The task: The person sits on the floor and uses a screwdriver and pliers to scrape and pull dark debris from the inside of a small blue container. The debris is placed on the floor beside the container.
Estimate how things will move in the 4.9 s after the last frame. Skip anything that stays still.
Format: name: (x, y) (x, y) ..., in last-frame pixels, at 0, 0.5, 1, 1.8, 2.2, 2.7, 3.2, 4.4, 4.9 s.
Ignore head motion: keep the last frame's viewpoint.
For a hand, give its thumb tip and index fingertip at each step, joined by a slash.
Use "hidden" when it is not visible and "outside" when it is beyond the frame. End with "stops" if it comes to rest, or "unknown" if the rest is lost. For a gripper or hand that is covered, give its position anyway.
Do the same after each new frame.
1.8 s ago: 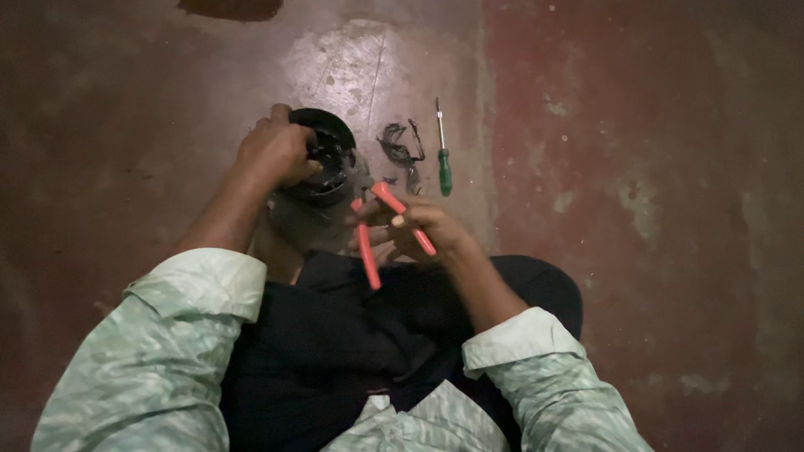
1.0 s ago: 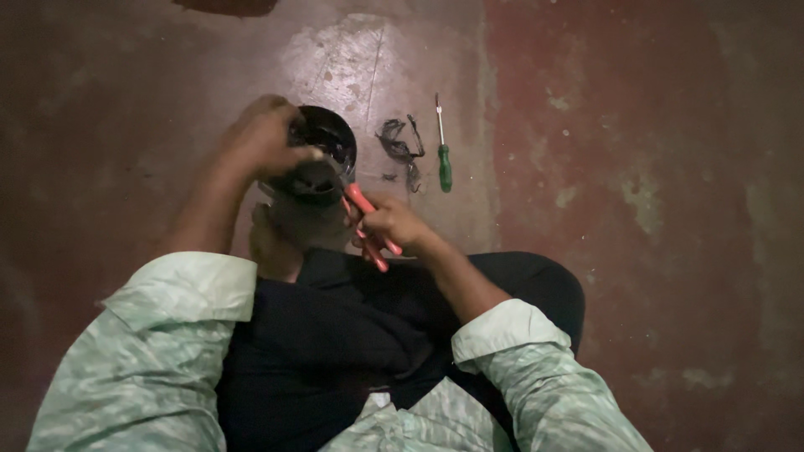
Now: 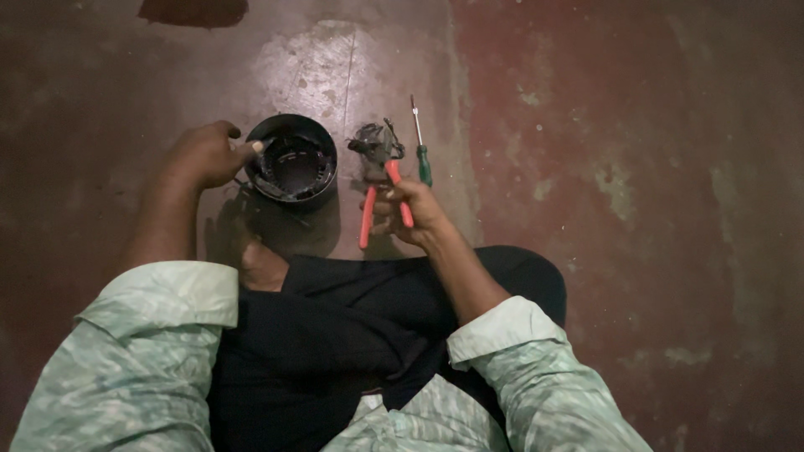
red-handled pliers: (382, 183) (400, 159) (427, 172) (360, 249) (373, 246) (377, 228) (380, 245) (393, 204) (393, 204)
right hand: (389, 190)/(366, 179) (423, 172)/(382, 157) (455, 183)/(413, 166) (362, 261)/(365, 266) (383, 263)/(377, 265) (385, 243)/(384, 247) (396, 261)/(394, 253) (425, 423)/(433, 367) outside/(457, 402)

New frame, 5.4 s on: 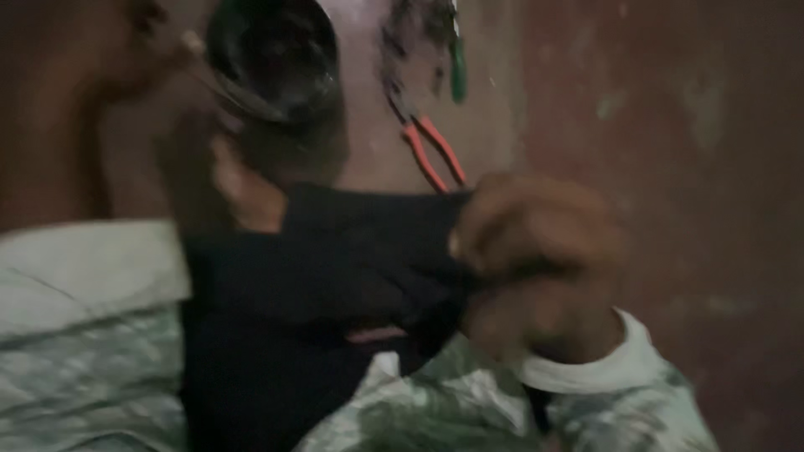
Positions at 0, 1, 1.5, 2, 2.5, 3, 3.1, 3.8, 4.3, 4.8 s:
small blue cylindrical container: (273, 58) (281, 55) (284, 55) (328, 92) (309, 59) (283, 79) (283, 83) (289, 81) (285, 72) (272, 34)
green-handled screwdriver: (456, 44) (456, 44) (456, 44) (456, 44) (456, 44) (456, 44) (456, 44) (456, 44) (459, 36) outside
left hand: (185, 75)/outside (252, 76)/(218, 24) (262, 18)/(245, 10) (294, 38)/(287, 45) (248, 56)/(247, 45) (232, 98)/(221, 61) (245, 106)/(230, 43) (285, 71)/(281, 12) (279, 43)/outside outside
right hand: (467, 298)/(482, 263) (397, 171)/(404, 137) (382, 162)/(392, 126) (371, 122)/(377, 116) (363, 89)/(368, 55) (342, 103)/(334, 56) (347, 110)/(335, 63) (410, 77)/(408, 48) (450, 72)/(477, 34) outside

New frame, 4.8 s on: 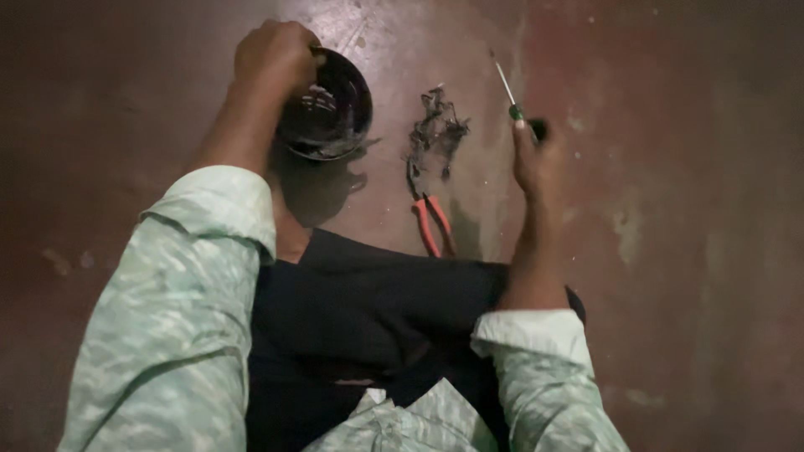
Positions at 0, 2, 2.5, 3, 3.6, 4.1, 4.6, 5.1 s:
small blue cylindrical container: (325, 105) (300, 107) (300, 107) (300, 107) (326, 125) (342, 126) (344, 125) (339, 112)
green-handled screwdriver: (515, 109) (371, 89) hidden hidden hidden hidden hidden (462, 165)
left hand: (319, 60)/(314, 52) (413, 112)/(397, 111) (414, 114)/(390, 126) (406, 125)/(391, 115) (349, 66)/(324, 67) (366, 71)/(337, 68) (370, 69)/(340, 67) (359, 72)/(334, 68)
right hand: (514, 116)/(524, 121) (319, 44)/outside (328, 39)/outside unknown

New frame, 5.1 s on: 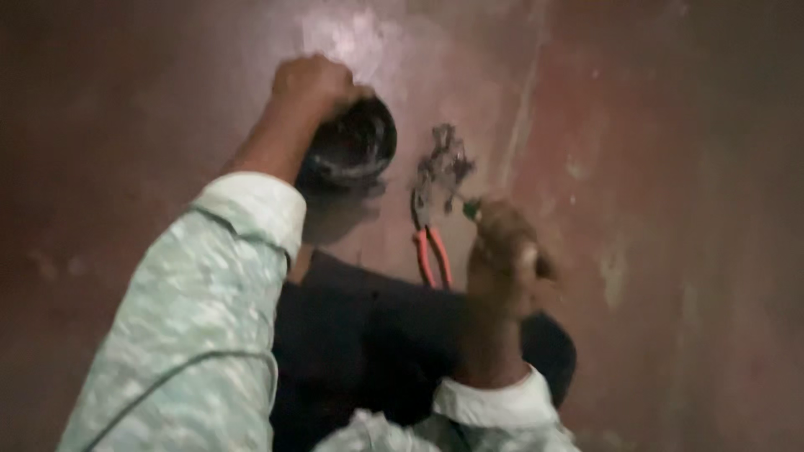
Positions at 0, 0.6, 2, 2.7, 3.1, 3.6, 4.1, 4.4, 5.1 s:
small blue cylindrical container: (350, 138) (365, 189) (369, 198) (370, 195) (365, 188) (363, 185) stops
green-handled screwdriver: (472, 210) (481, 243) (453, 243) (453, 234) (441, 223) (443, 226) (436, 247) (423, 256) (409, 259)
left hand: (371, 96)/(346, 88) (352, 144)/(347, 144) (353, 155)/(346, 140) (363, 178)/(359, 122) (361, 165)/(365, 121) (357, 157)/(362, 115) (349, 153)/(357, 113) (353, 152)/(361, 112) (355, 144)/(362, 109)
right hand: (519, 254)/(497, 261) (542, 248)/(520, 268) (520, 239)/(502, 258) (512, 233)/(500, 243) (479, 206)/(473, 219) (459, 228)/(462, 221) (457, 255)/(456, 242) (442, 263)/(442, 252) (421, 279)/(414, 261)

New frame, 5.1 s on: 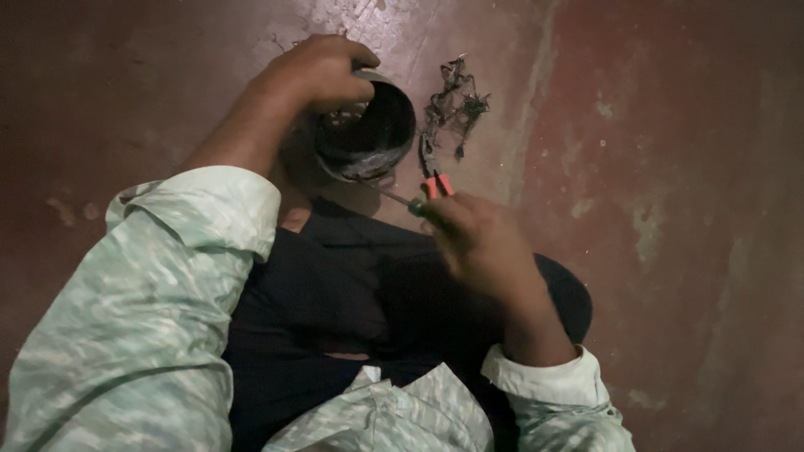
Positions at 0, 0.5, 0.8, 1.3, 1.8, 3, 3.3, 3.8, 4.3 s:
small blue cylindrical container: (364, 124) (367, 126) (366, 118) (368, 103) (365, 108) (372, 93) stops
green-handled screwdriver: (416, 207) (377, 218) (369, 215) (381, 205) (373, 195) (423, 176) (438, 173) (430, 158) (424, 146)
left hand: (362, 93)/(369, 55) (369, 95)/(358, 78) (372, 72)/(372, 54) (368, 66)/(369, 60) (389, 92)/(375, 71) (420, 87)/(389, 58) (426, 82)/(389, 53) stops
right hand: (429, 228)/(421, 209) (393, 270)/(377, 219) (383, 263)/(371, 213) (381, 229)/(384, 189) (379, 217)/(382, 194) (437, 195)/(419, 167) (461, 196)/(434, 162) (464, 190)/(431, 161) (436, 176)/(441, 162)

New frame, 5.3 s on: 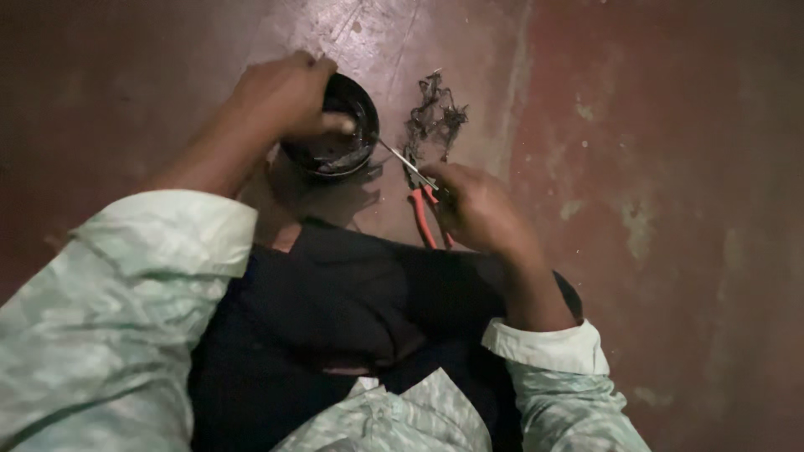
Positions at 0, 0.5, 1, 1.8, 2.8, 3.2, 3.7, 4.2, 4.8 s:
small blue cylindrical container: (330, 124) (347, 124) (351, 123) (348, 118) (351, 111) (351, 110) (351, 108) (359, 116) (357, 116)
green-handled screwdriver: (428, 183) (439, 168) (421, 148) (420, 157) (427, 160) (429, 159) (435, 184) (443, 174) (422, 157)
left hand: (346, 128)/(324, 68) (367, 174)/(347, 65) (367, 172)/(348, 64) (363, 166)/(344, 65) (366, 158)/(353, 55) (369, 155)/(352, 55) (366, 152)/(352, 52) (358, 75)/(360, 63) (337, 66)/(340, 60)
right hand: (438, 202)/(422, 170) (463, 179)/(441, 162) (455, 142)/(445, 143) (456, 169)/(427, 162) (456, 173)/(432, 161) (456, 174)/(432, 160) (451, 209)/(440, 184) (459, 188)/(443, 169) (447, 153)/(431, 152)

